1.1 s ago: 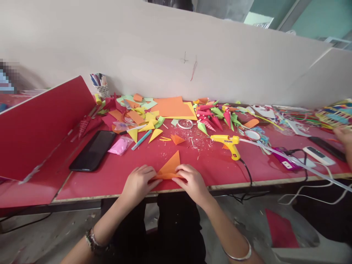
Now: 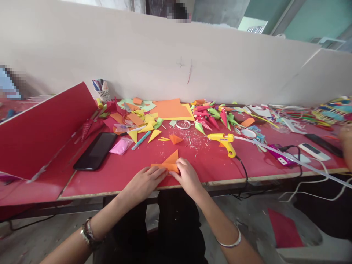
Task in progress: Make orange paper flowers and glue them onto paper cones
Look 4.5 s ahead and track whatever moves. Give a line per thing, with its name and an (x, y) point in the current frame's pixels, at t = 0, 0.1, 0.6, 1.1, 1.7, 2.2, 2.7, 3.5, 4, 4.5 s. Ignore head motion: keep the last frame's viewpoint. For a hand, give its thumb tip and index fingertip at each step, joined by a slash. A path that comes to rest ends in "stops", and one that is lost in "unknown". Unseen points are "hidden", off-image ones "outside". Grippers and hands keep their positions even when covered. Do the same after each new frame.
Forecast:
orange folding paper: (169, 164) (169, 164) (165, 166) (168, 166) (166, 165) (174, 171) (176, 171) (172, 173) (173, 173) (170, 167)
orange paper strip: hidden hidden hidden hidden hidden hidden hidden (183, 167) (193, 167) (185, 160)
left hand: (159, 181)/(170, 174) (162, 191)/(170, 176) (146, 190)/(156, 176) (142, 189)/(155, 175) (147, 183)/(153, 174) (164, 171)/(168, 166) (165, 167)/(168, 161) (164, 168)/(169, 159) (164, 168)/(169, 158) (172, 157)/(176, 154)
right hand: (172, 170)/(176, 172) (172, 170)/(176, 172) (171, 174)/(167, 163) (179, 187)/(175, 174) (170, 174)/(168, 162) (178, 157)/(173, 164) (177, 157)/(174, 157) (183, 166)/(181, 158) (195, 167)/(192, 163) (189, 160)/(185, 156)

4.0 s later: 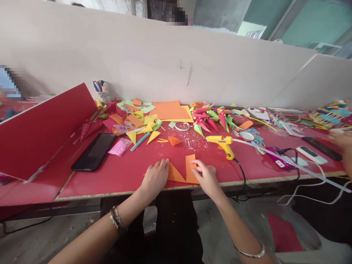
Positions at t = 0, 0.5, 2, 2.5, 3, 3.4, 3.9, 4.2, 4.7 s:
orange folding paper: (172, 175) (169, 169) (162, 159) (165, 170) (166, 178) (164, 169) stops
orange paper strip: (191, 169) (184, 162) (135, 121) stops
left hand: (162, 170)/(168, 160) (170, 159)/(175, 155) (154, 172)/(160, 155) (153, 190)/(164, 169) (155, 189)/(162, 177) (155, 173)/(153, 175) (153, 168)/(150, 174) (153, 168)/(150, 174) (149, 174)/(159, 166)
right hand: (193, 169)/(191, 165) (187, 162)/(183, 158) (170, 165)/(163, 151) (180, 169)/(172, 173) (178, 181)/(172, 179) (174, 169)/(176, 176) (173, 166)/(177, 172) stops

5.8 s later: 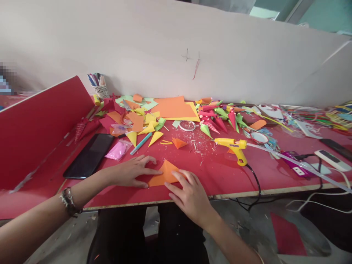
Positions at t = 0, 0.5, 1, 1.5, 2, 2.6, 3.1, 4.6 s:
orange folding paper: (167, 173) (169, 175) (168, 178) (173, 177) (163, 173) (162, 159) (161, 164) (162, 161)
left hand: (148, 184)/(164, 173) (147, 184)/(162, 172) (158, 182)/(159, 178) (153, 187)/(165, 177) (145, 168)/(146, 170) (146, 167)/(141, 172) (148, 173)/(145, 168) (160, 170)/(162, 175)
right hand: (171, 193)/(165, 184) (199, 190)/(192, 178) (175, 180)/(171, 160) (189, 171)/(184, 175) (175, 172)/(171, 170) (178, 165)/(179, 163) (175, 168)/(178, 169) (166, 168)/(165, 170)

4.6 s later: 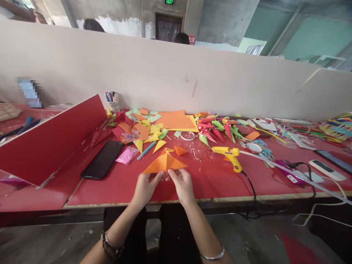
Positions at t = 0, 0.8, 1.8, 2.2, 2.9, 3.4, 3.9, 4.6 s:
orange folding paper: (166, 164) (164, 172) (168, 172) (168, 172) (167, 172) (164, 171) (163, 173) (161, 172)
left hand: (164, 172)/(165, 177) (163, 177)/(166, 178) (157, 171)/(168, 183) (165, 177)/(164, 184) (165, 176)/(164, 181) (163, 171)/(160, 181) (167, 172)/(165, 181) (161, 169)/(159, 182)
right hand: (169, 169)/(168, 172) (166, 179)/(163, 181) (169, 175)/(169, 170) (166, 180)/(166, 178) (172, 173)/(173, 172) (171, 171)/(169, 181) (168, 175)/(168, 188) (169, 170)/(170, 184)

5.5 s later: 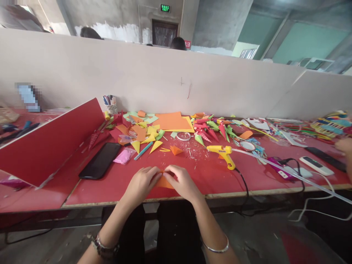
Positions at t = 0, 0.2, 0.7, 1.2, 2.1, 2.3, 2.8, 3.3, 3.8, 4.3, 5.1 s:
orange folding paper: (163, 181) (161, 181) (161, 179) (165, 179) (161, 179) (163, 182) (162, 181) (161, 181) (161, 191) (162, 182) (161, 181)
left hand: (161, 174)/(159, 179) (160, 172)/(156, 179) (161, 173)/(156, 181) (163, 177)/(157, 186) (164, 180)/(159, 184) (162, 182)/(158, 187) (159, 174)/(153, 183) (154, 169)/(149, 180) (157, 173)/(151, 184) (160, 172)/(161, 181) (162, 173)/(162, 182)
right hand: (165, 173)/(165, 177) (164, 175)/(166, 183) (163, 174)/(165, 182) (166, 172)/(168, 180) (162, 181)/(167, 186) (160, 185)/(167, 188) (161, 185)/(163, 192) (167, 180)/(166, 162) (166, 190)/(161, 186) (166, 176)/(166, 181) (168, 181)/(163, 175)

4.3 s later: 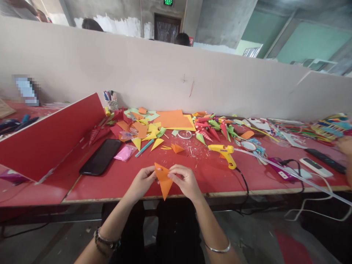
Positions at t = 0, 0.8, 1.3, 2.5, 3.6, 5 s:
left hand: (162, 170)/(162, 178) (164, 171)/(163, 179) (163, 175)/(166, 186) (162, 173)/(158, 180) (162, 172)/(159, 180) (161, 167)/(157, 177)
right hand: (168, 174)/(168, 179) (170, 179)/(165, 173) (171, 174)/(170, 176) (163, 177)/(163, 183) (164, 174)/(164, 188) (160, 172)/(161, 182)

